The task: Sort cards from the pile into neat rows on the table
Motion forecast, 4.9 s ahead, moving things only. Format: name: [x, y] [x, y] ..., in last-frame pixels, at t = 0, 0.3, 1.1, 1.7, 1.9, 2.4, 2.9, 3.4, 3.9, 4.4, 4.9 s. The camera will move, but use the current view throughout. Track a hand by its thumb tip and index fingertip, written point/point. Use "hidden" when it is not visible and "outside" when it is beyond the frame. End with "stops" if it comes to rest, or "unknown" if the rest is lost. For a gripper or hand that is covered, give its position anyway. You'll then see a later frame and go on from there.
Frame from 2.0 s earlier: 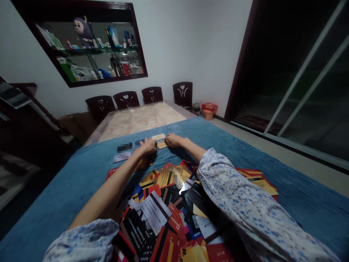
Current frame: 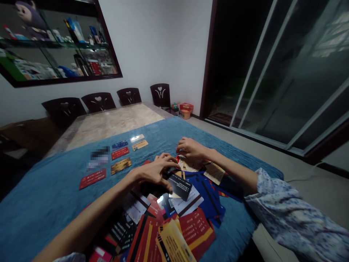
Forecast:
black card with white text: [179, 186] [180, 176] [175, 161] [170, 159] [169, 156] [170, 154] [170, 153] [170, 151] [168, 151] [163, 155] [147, 156]
left hand: [175, 195]/[183, 171] [176, 180]/[179, 168] [169, 166]/[170, 160] [163, 162]/[169, 161] [160, 160]/[168, 157] [159, 160]/[166, 151] [160, 160]/[166, 151] [159, 159]/[165, 148] [161, 161]/[162, 149] [156, 165]/[157, 155] [136, 167]/[139, 156]
right hand: [178, 154]/[177, 155] [175, 153]/[173, 155] [177, 169]/[173, 162] [176, 157]/[176, 161] [176, 154]/[174, 156] [178, 155]/[172, 149] [178, 154]/[171, 149] [177, 156]/[170, 146] [174, 156]/[169, 146] [169, 161]/[164, 151] [150, 163]/[146, 153]

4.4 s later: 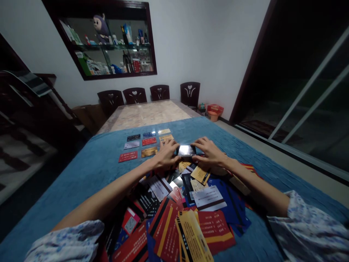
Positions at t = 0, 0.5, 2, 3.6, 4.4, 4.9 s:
black card with white text: [186, 151] [167, 147] [133, 137] stops
left hand: [179, 157]/[182, 148] [161, 155]/[165, 146] [129, 143]/[132, 139] [127, 142]/[132, 138] [141, 139]/[143, 142] [155, 152]/[159, 155]
right hand: [192, 157]/[189, 146] [175, 154]/[172, 144] [140, 141]/[139, 137] [142, 137]/[140, 135] [158, 135]/[157, 137] [168, 147]/[168, 150]

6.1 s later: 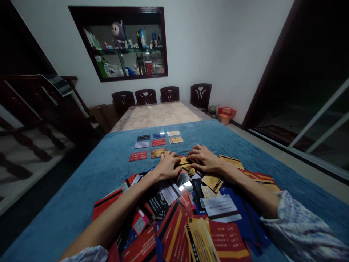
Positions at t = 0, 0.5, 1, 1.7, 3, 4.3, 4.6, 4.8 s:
gold card: [184, 162] [184, 161] [183, 157] [183, 156] [182, 155] [161, 151] [158, 151] [158, 152]
left hand: [182, 168]/[181, 167] [179, 165]/[181, 166] [175, 159]/[181, 159] [173, 161]/[179, 153] [174, 161]/[176, 150] [154, 158]/[156, 151] [152, 159]/[154, 152] [151, 159]/[154, 154]
right hand: [190, 166]/[186, 162] [189, 163]/[186, 162] [191, 156]/[187, 156] [192, 158]/[184, 151] [189, 159]/[185, 147] [168, 156]/[167, 150] [166, 157]/[165, 151] [165, 158]/[165, 152]

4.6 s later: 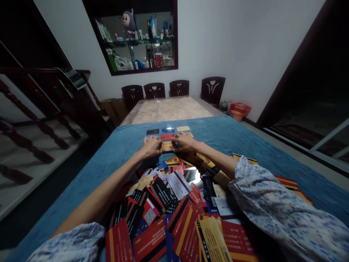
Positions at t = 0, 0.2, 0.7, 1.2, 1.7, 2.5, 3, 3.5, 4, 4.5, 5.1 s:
yellow card with black stripe: [222, 179] [222, 179] [222, 179] [222, 179] [222, 179] [222, 179] [222, 179] [232, 176] [223, 169] [222, 163] [219, 157]
left hand: [160, 153]/[163, 146] [160, 153]/[162, 148] [160, 153]/[161, 152] [160, 153]/[161, 152] [161, 153]/[162, 149] [169, 151]/[175, 147] [200, 161]/[204, 159] [238, 196]/[222, 181] [223, 178]/[220, 174] [220, 167]/[215, 171] [212, 155]/[215, 157]
right hand: [175, 152]/[174, 146] [174, 152]/[174, 146] [175, 152]/[174, 147] [175, 152]/[174, 148] [176, 153]/[173, 145] [198, 142]/[194, 143] [221, 155]/[217, 156] [227, 160]/[224, 161] [228, 168]/[222, 165] [227, 169]/[222, 164] [228, 157]/[223, 156]

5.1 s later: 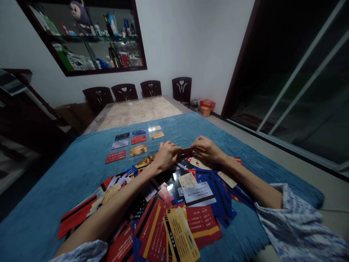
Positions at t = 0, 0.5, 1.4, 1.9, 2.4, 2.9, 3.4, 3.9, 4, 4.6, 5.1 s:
yellow card with black stripe: [186, 152] [185, 149] [183, 146] [182, 146] [178, 144] [167, 140] [158, 135] stops
left hand: [179, 152]/[183, 153] [174, 154]/[181, 148] [172, 149]/[176, 144] [173, 154]/[176, 142] [169, 152]/[171, 146] [160, 147]/[161, 142] [153, 142]/[153, 140] [151, 141]/[151, 140] stops
right hand: [193, 151]/[189, 151] [193, 148]/[186, 145] [190, 149]/[185, 141] [189, 149]/[185, 140] [184, 149]/[180, 139] [175, 143]/[173, 140] [167, 139]/[164, 136] [163, 137]/[162, 135] stops

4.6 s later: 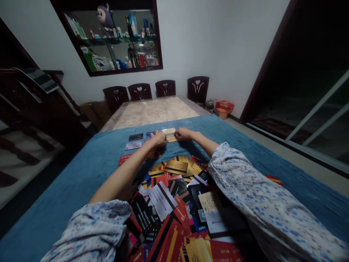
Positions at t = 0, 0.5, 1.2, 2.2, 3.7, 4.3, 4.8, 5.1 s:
white card with dark stripe: [224, 221] [224, 221] [224, 221] [224, 221] [211, 178] [213, 180] [211, 178] [208, 172]
left hand: [164, 144]/[166, 142] [164, 144]/[166, 142] [166, 143]/[170, 141] [224, 205]/[220, 178] [208, 192]/[204, 180] [207, 190]/[203, 183] [203, 185]/[201, 182] [198, 173]/[197, 177]
right hand: [179, 141]/[176, 138] [179, 141]/[176, 138] [188, 142]/[183, 138] [210, 158]/[207, 157] [216, 185]/[208, 172] [219, 188]/[207, 172] [217, 181]/[211, 173] [215, 169]/[212, 171]

